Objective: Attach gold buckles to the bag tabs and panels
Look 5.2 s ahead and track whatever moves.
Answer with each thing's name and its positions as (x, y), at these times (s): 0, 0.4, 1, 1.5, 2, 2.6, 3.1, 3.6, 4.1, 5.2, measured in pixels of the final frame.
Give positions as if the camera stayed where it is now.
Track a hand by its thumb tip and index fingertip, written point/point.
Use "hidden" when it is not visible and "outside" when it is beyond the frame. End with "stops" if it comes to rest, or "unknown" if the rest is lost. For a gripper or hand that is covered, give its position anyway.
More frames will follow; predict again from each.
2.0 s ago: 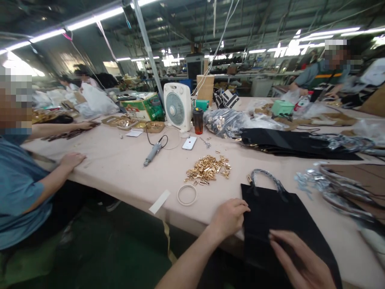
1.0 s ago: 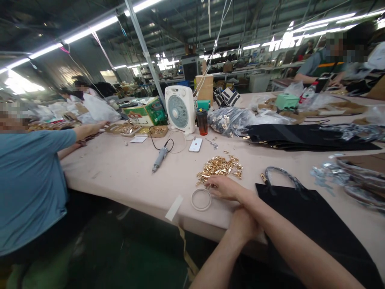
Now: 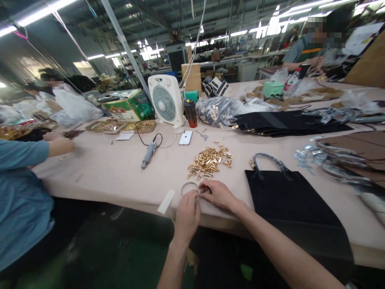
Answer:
gold twist-lock buckle: hidden hidden hidden hidden hidden hidden (225, 156) (270, 171) (279, 174) (286, 180)
left hand: (197, 202)/(200, 194) (200, 199)/(202, 194) (202, 197)/(206, 195) (202, 196)/(207, 194) (202, 193)/(204, 180) (230, 165)/(230, 164) (228, 158)/(226, 159) (272, 171)/(267, 165) (280, 175)/(272, 172) (286, 183)/(285, 179)
right hand: (201, 196)/(200, 191) (207, 200)/(203, 195) (207, 200)/(205, 193) (208, 196)/(205, 195) (248, 186)/(247, 187) (287, 175)/(286, 175) (289, 173)/(289, 174) (293, 173)/(291, 174) (286, 174)/(281, 171) (287, 176)/(282, 174)

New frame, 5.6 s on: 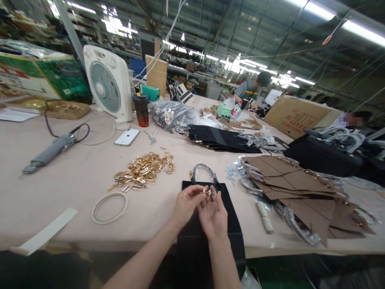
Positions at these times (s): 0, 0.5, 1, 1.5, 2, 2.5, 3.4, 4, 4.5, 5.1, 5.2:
gold twist-lock buckle: (207, 191) (205, 190) (206, 195) (210, 196) (211, 195) (210, 198) (213, 202) (215, 204) (217, 202) (229, 200) (227, 198)
left hand: (205, 195)/(204, 189) (205, 194)/(201, 188) (207, 198)/(206, 193) (208, 197)/(210, 194) (208, 198)/(210, 190) (210, 201)/(216, 192) (211, 202)/(213, 198) (215, 207)/(217, 202) (214, 206)/(218, 199) (201, 196)/(202, 182) (195, 192)/(194, 179)
right hand: (218, 192)/(213, 189) (208, 194)/(205, 188) (210, 193)/(207, 191) (212, 195)/(210, 193) (214, 204)/(213, 198) (216, 203)/(213, 198) (219, 206)/(217, 203) (220, 204)/(217, 203) (231, 199)/(220, 196) (233, 201)/(231, 197) (233, 199)/(230, 197)

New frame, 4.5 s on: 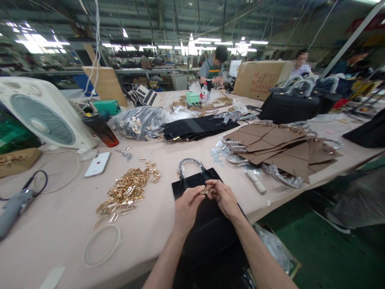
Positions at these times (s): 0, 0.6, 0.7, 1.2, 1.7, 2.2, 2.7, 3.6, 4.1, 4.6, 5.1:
black bag panel with handle: (209, 223) (209, 223) (206, 221) (205, 220) (203, 216) (203, 215) (204, 215) (207, 215) stops
gold twist-lock buckle: (205, 191) (217, 183) (215, 182) (208, 185) (204, 175) (201, 175) (200, 177) (200, 177) (199, 178) stops
left hand: (203, 196)/(205, 188) (188, 192)/(186, 179) (183, 190)/(178, 179) (186, 187)/(188, 186) stops
right hand: (216, 183)/(206, 184) (219, 183)/(217, 180) (219, 182)/(218, 180) (211, 184)/(209, 182) (206, 175)/(204, 171) (203, 175)/(202, 172) (202, 177)/(199, 173) (200, 181)/(196, 175) (199, 180)/(195, 180) stops

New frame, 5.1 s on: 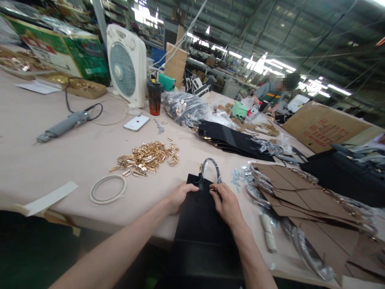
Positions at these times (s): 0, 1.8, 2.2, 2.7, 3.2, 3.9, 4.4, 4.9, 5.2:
left hand: (198, 190)/(202, 191) (162, 219)/(175, 209) (171, 216)/(180, 211) (171, 216)/(179, 211) (167, 219)/(177, 216) (166, 222)/(172, 218) (165, 221)/(173, 217) (168, 216)/(177, 214) (170, 217)/(177, 214)
right hand: (213, 191)/(209, 188) (225, 200)/(225, 194) (243, 200)/(237, 193) (257, 191)/(256, 185) (251, 201)/(251, 197) (164, 168)/(159, 160) (168, 167)/(167, 164) (169, 163)/(165, 162) (158, 167)/(162, 169)

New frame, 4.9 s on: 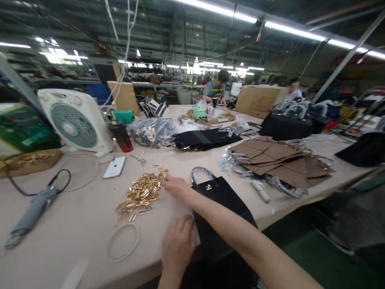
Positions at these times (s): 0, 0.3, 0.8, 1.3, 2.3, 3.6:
black bag panel with handle: (226, 213) (226, 213) (226, 213) (226, 213) (226, 213) (215, 217)
small gold loop buckle: hidden hidden (189, 188) (203, 202) (215, 202) (196, 191)
left hand: (189, 226)/(195, 220) (191, 225)/(195, 220) (185, 214)/(184, 205) (200, 206)/(202, 202) (203, 208)/(202, 197) (187, 189)/(192, 190)
right hand: (168, 185)/(164, 186) (160, 193)/(164, 193) (191, 186)/(189, 188) (206, 202)/(204, 203) (216, 201)/(214, 196) (197, 193)/(197, 189)

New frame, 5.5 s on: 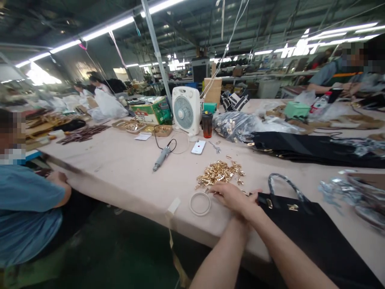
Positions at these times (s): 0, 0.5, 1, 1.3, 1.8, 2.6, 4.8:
black bag panel with handle: hidden hidden (323, 260) (316, 264) (307, 262) (312, 261) hidden
small gold loop buckle: hidden hidden (296, 185) (354, 215) (336, 223) (322, 211) (326, 211)
right hand: (216, 194)/(208, 194) (207, 189)/(207, 191) (299, 189)/(295, 182) (358, 218)/(351, 209) (343, 220)/(336, 215) (325, 210)/(319, 207) (332, 215)/(327, 210)

